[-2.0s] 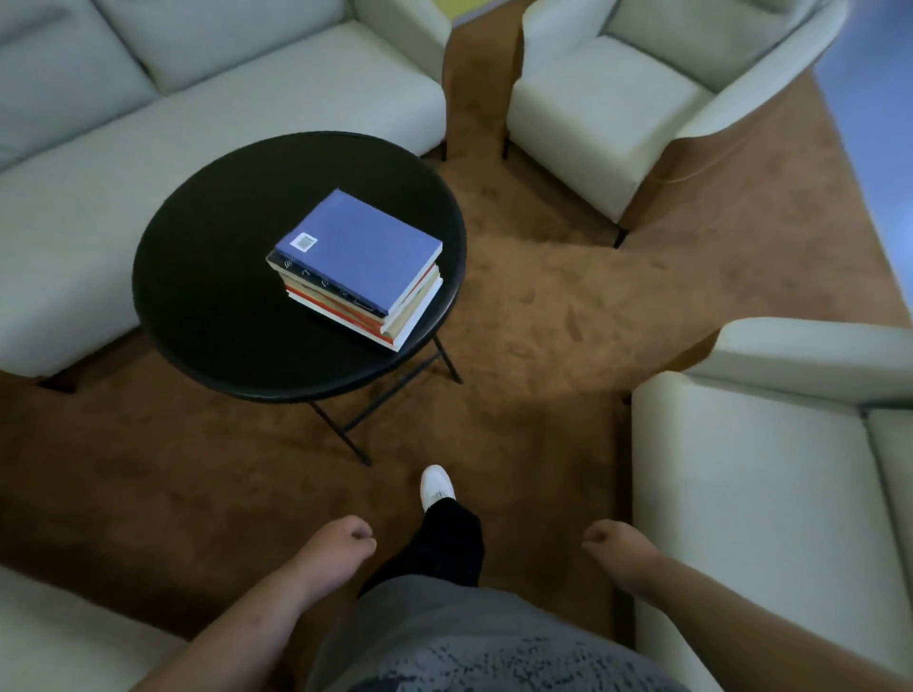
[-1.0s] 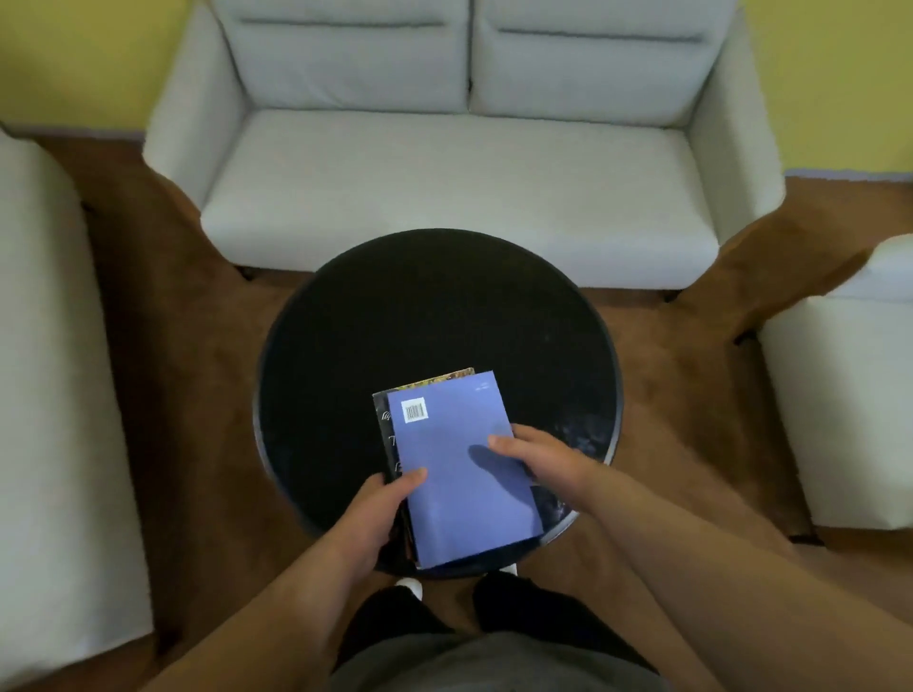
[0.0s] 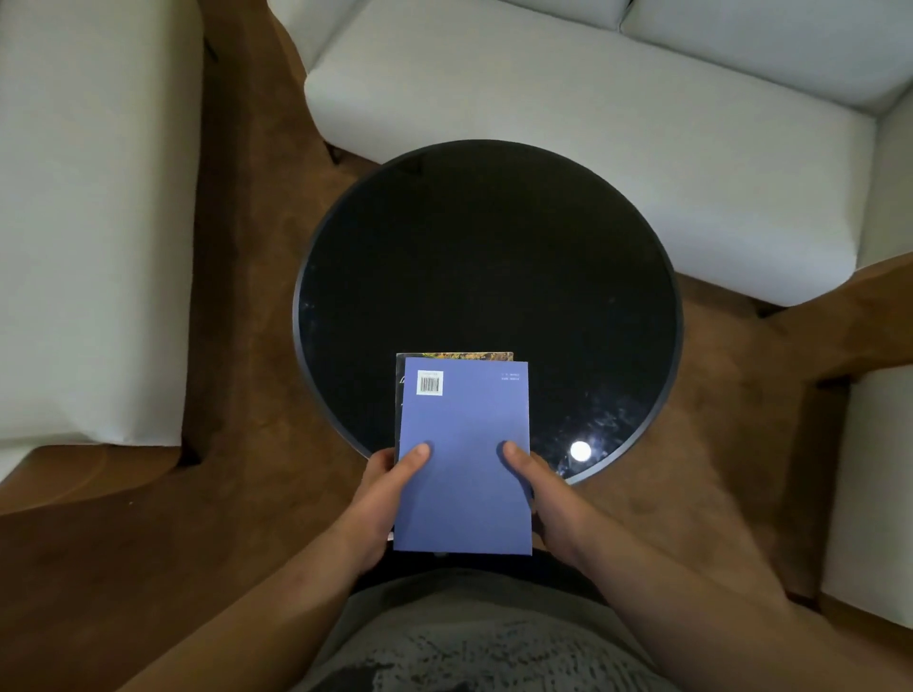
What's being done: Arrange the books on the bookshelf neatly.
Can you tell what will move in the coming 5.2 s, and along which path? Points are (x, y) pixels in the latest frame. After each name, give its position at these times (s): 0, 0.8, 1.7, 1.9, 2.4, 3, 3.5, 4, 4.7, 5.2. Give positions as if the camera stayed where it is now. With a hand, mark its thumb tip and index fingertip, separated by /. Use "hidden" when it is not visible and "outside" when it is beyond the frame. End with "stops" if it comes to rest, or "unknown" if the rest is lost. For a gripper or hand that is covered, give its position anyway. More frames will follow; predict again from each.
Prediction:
stack of books with blue cover: (462, 454) (79, 530) outside outside outside outside outside outside outside hidden
left hand: (434, 446)/(418, 451) outside/(52, 519) outside outside outside outside outside outside outside unknown
right hand: (500, 444)/(491, 450) (97, 525)/(182, 452) outside outside outside outside outside outside unknown

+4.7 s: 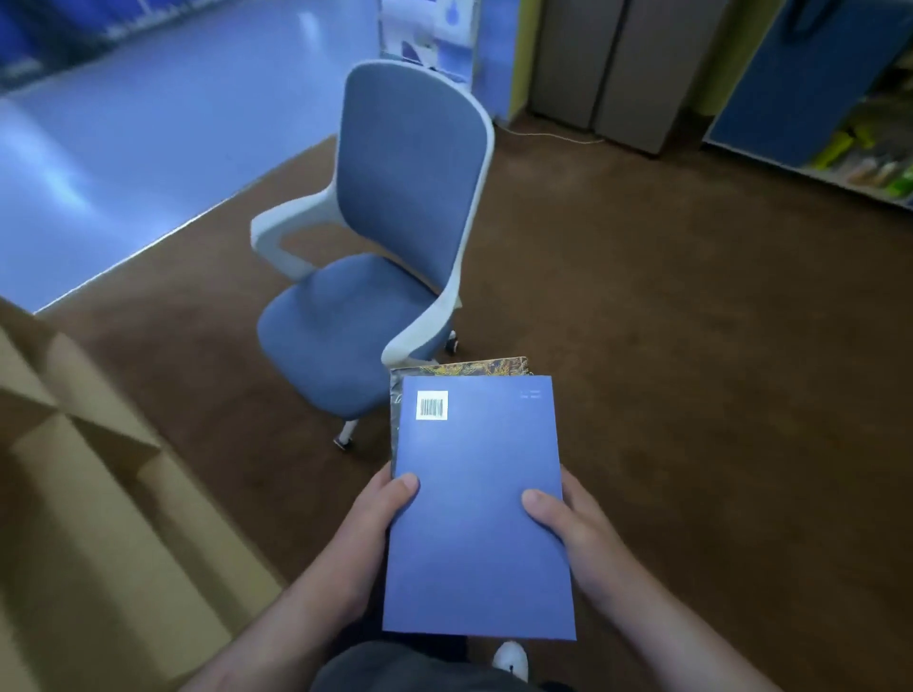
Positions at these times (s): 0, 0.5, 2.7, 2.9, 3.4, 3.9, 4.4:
stack of books with blue cover: (476, 499) (337, 348) outside outside outside outside outside
left hand: (427, 488)/(441, 472) (278, 343)/(310, 358) outside outside outside outside outside
right hand: (520, 501)/(507, 462) (351, 321)/(352, 321) outside outside outside outside outside

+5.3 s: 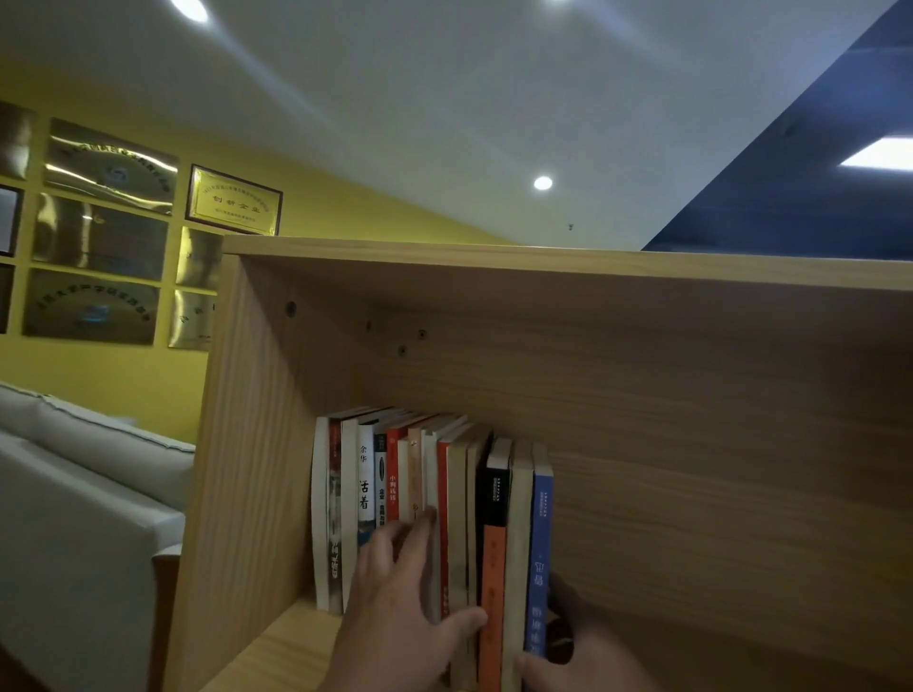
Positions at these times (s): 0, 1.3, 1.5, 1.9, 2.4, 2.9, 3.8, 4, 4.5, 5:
stack of books with blue cover: (492, 559) (486, 550) (489, 549) (530, 554) (605, 608) stops
dark book with twig-pattern cover: (516, 564) (509, 545) (507, 547) (507, 549) (505, 570) (502, 568) (499, 540) (499, 543) (408, 589) (567, 555)
tan map-cover book with black spine: (461, 542) (468, 546) (469, 546) (488, 546) (522, 643) stops
white book with QR codes: (432, 492) (432, 516) (432, 516) (443, 515) (458, 629) stops
left hand: (491, 595)/(424, 486) (454, 573)/(412, 588) (450, 576)/(408, 594) (475, 567)/(454, 554) (555, 482)/(531, 456) (523, 461)/(537, 449) (502, 517)/(471, 461) (520, 503)/(499, 483) (405, 627)/(366, 586) (622, 653)/(547, 577)
right hand: (500, 639)/(529, 547) (493, 624)/(515, 543) (506, 612)/(525, 539) (533, 595)/(533, 558) (536, 593)/(530, 555) (531, 591)/(535, 558) (531, 586)/(531, 551) (527, 581)/(527, 544) (508, 576)/(510, 536) (600, 550)/(574, 543)

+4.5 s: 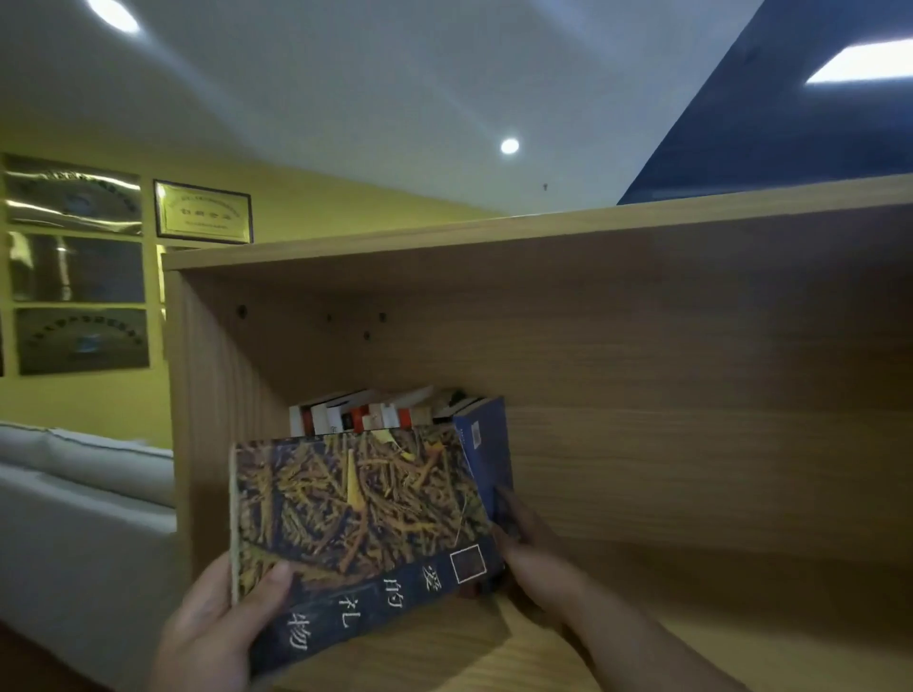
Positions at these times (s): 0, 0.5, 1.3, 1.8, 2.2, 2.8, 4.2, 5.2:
dark book with twig-pattern cover: (364, 535) (515, 494) (502, 497) (489, 498) (490, 494) (456, 508) stops
tan map-cover book with black spine: (458, 562) (458, 562) (458, 562) (458, 562) (458, 562) (435, 511) (345, 546) (556, 482)
left hand: (343, 556)/(323, 536) (545, 559)/(489, 511) (521, 519)/(507, 526) (495, 438)/(493, 404) (424, 412)/(420, 391) (431, 420)/(430, 413) (315, 526)/(318, 502) (447, 530)/(406, 454)
right hand: (478, 522)/(477, 488) (553, 487)/(534, 485) (518, 538)/(497, 496) (470, 577)/(501, 471) (472, 566)/(506, 468) (475, 567)/(507, 472) (478, 559)/(495, 490) (567, 525)/(564, 495)

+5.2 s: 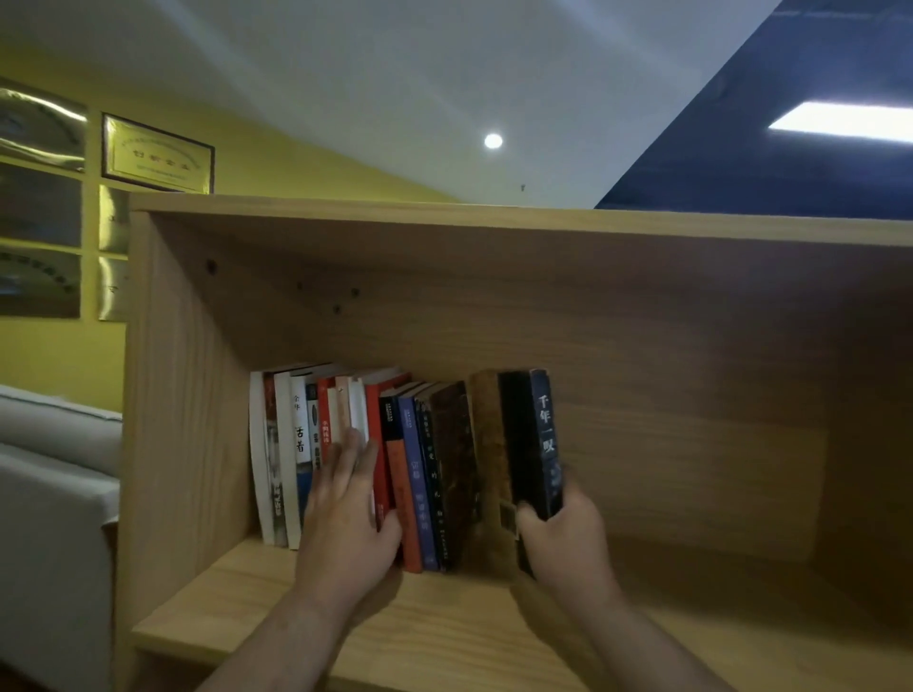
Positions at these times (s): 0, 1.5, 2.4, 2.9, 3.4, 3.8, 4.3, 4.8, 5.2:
tan map-cover book with black spine: (516, 464) (444, 473) (433, 477) stops
white book with QR codes: hidden (360, 477) (344, 480) (274, 523) (554, 489) (526, 484) (440, 477) (444, 475) (448, 472)
left hand: (403, 505)/(370, 428) (380, 400)/(370, 367) (368, 475)/(358, 458) (254, 507)/(250, 489) (396, 509)/(381, 471) (382, 557)/(367, 468) (377, 555)/(367, 468) (365, 502)/(344, 427) (321, 403)/(318, 369)
right hand: (519, 507)/(519, 479) (428, 493)/(460, 447) (434, 489)/(452, 448) (454, 485)/(463, 454) (583, 510)/(575, 495) (533, 503)/(541, 485) (436, 507)/(463, 454) (438, 506)/(462, 471) (442, 504)/(463, 471)

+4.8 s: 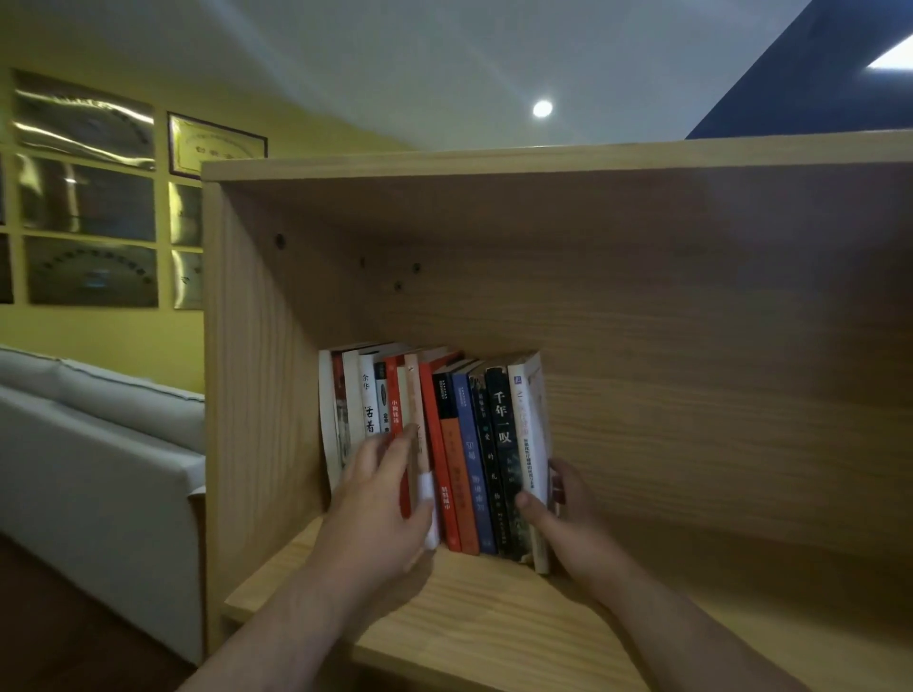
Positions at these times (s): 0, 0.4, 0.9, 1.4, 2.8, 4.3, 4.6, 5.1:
cream book with black calligraphy title: (407, 407) (407, 407) (407, 407) (412, 455) (360, 512) (550, 474) (543, 468) (545, 465)
left hand: (440, 486)/(416, 408) (389, 383)/(385, 348) (408, 400)/(404, 349) (418, 414)/(410, 369) (341, 464)/(357, 447) (502, 439)/(485, 428) (428, 467)/(386, 448) (404, 433)/(376, 382)
right hand: (514, 493)/(536, 456) (517, 491)/(536, 456) (516, 491)/(540, 456) (517, 491)/(540, 456) (539, 471)/(547, 437) (540, 524)/(547, 464) (539, 510)/(553, 452) (518, 524)/(551, 451)

